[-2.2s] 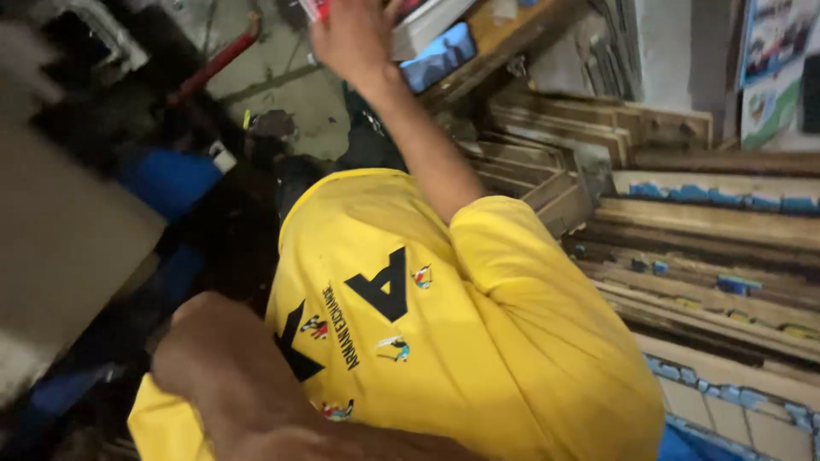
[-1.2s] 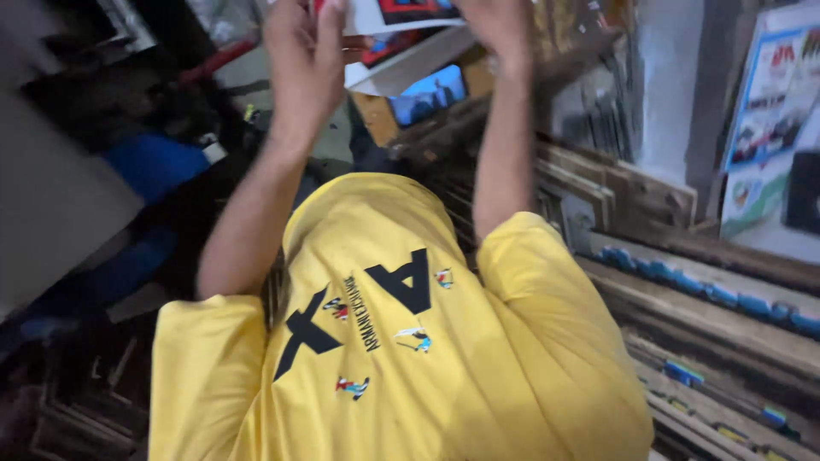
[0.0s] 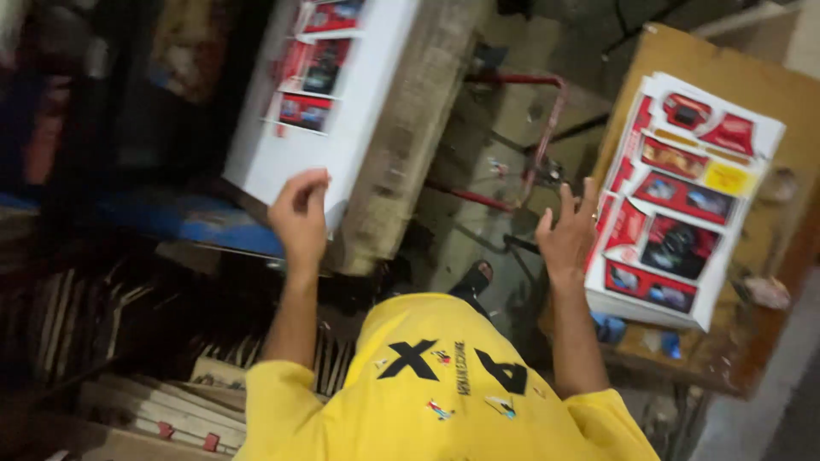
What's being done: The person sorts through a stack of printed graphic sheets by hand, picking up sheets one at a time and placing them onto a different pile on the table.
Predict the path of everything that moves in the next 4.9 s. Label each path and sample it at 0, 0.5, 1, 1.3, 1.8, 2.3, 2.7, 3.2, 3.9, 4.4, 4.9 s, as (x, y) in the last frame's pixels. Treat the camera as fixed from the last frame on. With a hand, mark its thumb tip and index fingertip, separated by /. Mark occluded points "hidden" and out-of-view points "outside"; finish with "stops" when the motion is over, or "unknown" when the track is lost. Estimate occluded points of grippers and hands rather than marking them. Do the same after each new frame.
red printed car graphic sheet: (685, 199) (647, 229) (640, 261) (619, 232) (490, 127) (396, 134) hidden hidden hidden hidden hidden
red printed car graphic sheet: hidden hidden hidden hidden (718, 201) (718, 201) (718, 201) (625, 245) (602, 216) (443, 132) (335, 108)
left hand: (320, 186)/(322, 176) (534, 276)/(535, 276) (621, 252)/(623, 240) (630, 232)/(635, 218) (399, 152)/(399, 162) (330, 162)/(325, 157) (656, 455)/(656, 442) (557, 268)/(554, 277) (534, 212)/(533, 205) (364, 136)/(359, 143) (296, 171)/(298, 165)
right hand: (545, 208)/(555, 185) (558, 252)/(568, 224) (642, 265)/(656, 256) (627, 240)/(619, 228) (522, 174)/(545, 141) (518, 189)/(532, 157) (569, 245)/(599, 232) (541, 244)/(557, 222) (610, 234)/(604, 211) (473, 172)/(483, 144) (526, 214)/(541, 190)

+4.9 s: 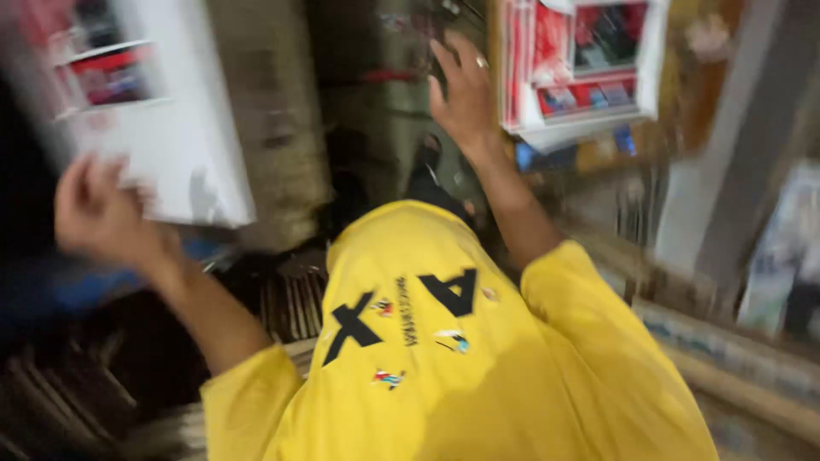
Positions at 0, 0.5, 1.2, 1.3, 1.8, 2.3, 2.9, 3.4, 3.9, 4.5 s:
red printed car graphic sheet: (583, 45) (605, 56) (580, 79) (562, 78) (275, 65) (183, 75) hidden hidden hidden hidden
red printed car graphic sheet: hidden hidden hidden hidden (589, 0) (589, 0) (593, 58) (584, 59) (530, 42) (248, 33)
left hand: (109, 160)/(107, 150) (468, 146)/(465, 149) (472, 67)/(474, 62) (472, 74)/(475, 62) (221, 106)/(237, 118) (154, 111)/(138, 118) (487, 146)/(483, 147) (480, 89)/(486, 94) (452, 75)/(447, 57) (185, 72)/(189, 86)
right hand: (432, 81)/(435, 41) (474, 112)/(493, 68) (545, 61)/(563, 49) (554, 64)/(562, 47) (367, 64)/(373, 9) (340, 65)/(318, 22) (489, 106)/(500, 67) (506, 86)/(518, 52) (532, 68)/(517, 46) (338, 54)/(331, 5)

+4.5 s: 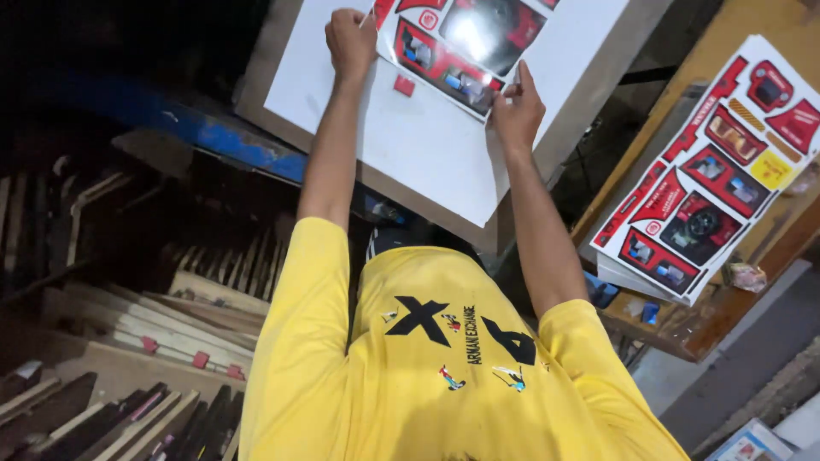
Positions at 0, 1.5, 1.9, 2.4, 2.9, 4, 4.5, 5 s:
red printed car graphic sheet: (711, 177) (663, 213) (655, 218) (683, 216) (667, 221) (688, 224) (651, 91) outside
left hand: (373, 17)/(365, 27) (531, 194)/(527, 180) (531, 183)/(525, 169) (537, 192)/(536, 181) (548, 202)/(543, 195) (618, 175)/(614, 172) (528, 87)/(525, 107) outside
right hand: (500, 94)/(524, 61) (553, 202)/(582, 184) (550, 190)/(586, 173) (574, 207)/(597, 192) (586, 208)/(591, 210) unknown

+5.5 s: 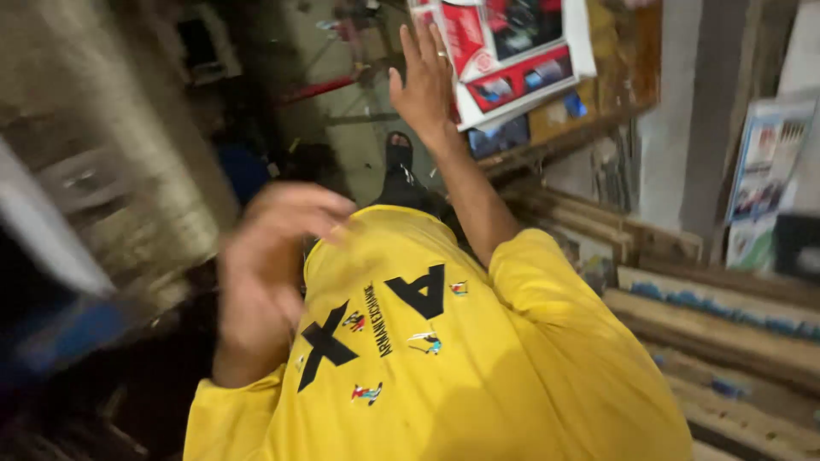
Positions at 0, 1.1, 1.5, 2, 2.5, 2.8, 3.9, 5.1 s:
red printed car graphic sheet: (500, 38) (438, 50) (347, 58) (284, 83) (290, 105) (339, 129) (182, 65) hidden
red printed car graphic sheet: hidden hidden outside (416, 4) (484, 16) (505, 15) outside outside
left hand: (278, 299)/(317, 237) (375, 63)/(371, 30) (280, 112)/(282, 88) (240, 153)/(235, 133) (231, 140)/(214, 119) (234, 133)/(219, 115) (73, 111)/(54, 86) (277, 79)/(274, 78)

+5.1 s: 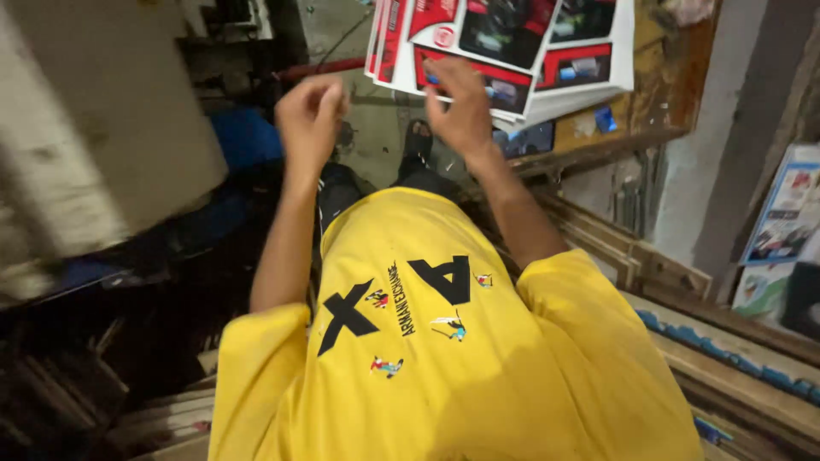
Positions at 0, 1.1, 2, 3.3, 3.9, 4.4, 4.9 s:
red printed car graphic sheet: (474, 38) outside outside hidden hidden hidden hidden
red printed car graphic sheet: hidden hidden outside (465, 53) (284, 0) (209, 18) hidden
left hand: (332, 90)/(328, 88) (360, 15)/(366, 8) (73, 55)/(91, 82) (376, 50)/(377, 47) (198, 45)/(215, 58) (138, 81)/(127, 98) (382, 58)/(381, 74)
right hand: (428, 92)/(426, 64) (457, 33)/outside (224, 26)/outside (501, 52)/(514, 54) (378, 8)/outside (288, 35)/outside (504, 119)/(506, 114)

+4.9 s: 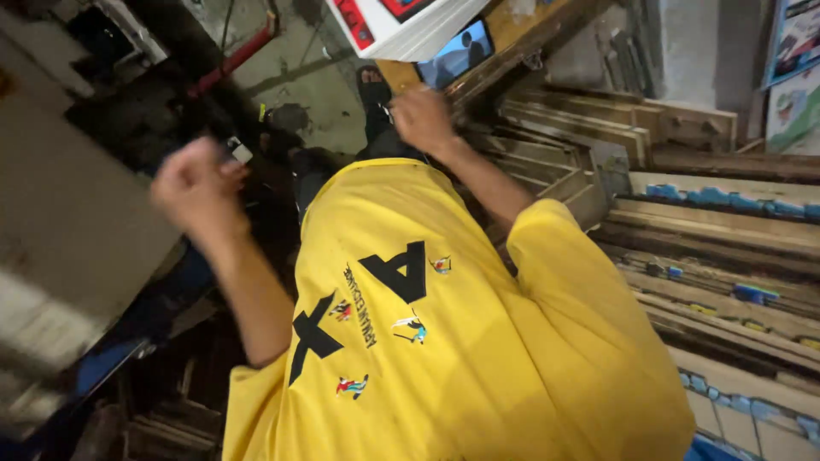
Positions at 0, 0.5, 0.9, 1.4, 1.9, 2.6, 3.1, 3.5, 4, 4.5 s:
red printed car graphic sheet: (391, 13) (346, 28) (348, 16) (153, 29) (56, 66) hidden hidden hidden hidden hidden
red printed car graphic sheet: hidden hidden hidden outside outside outside (320, 20) outside outside (36, 84)
left hand: (198, 150)/(209, 163) (310, 68)/(313, 84) (291, 38)/(306, 68) (89, 132)/(122, 134) (39, 150)/(45, 167) (292, 107)/(297, 105) (284, 64)/(286, 77) (190, 11)/(217, 37) (117, 88)/(134, 102) (68, 168)/(64, 185)
right hand: (393, 112)/(393, 106) (473, 19)/outside unknown

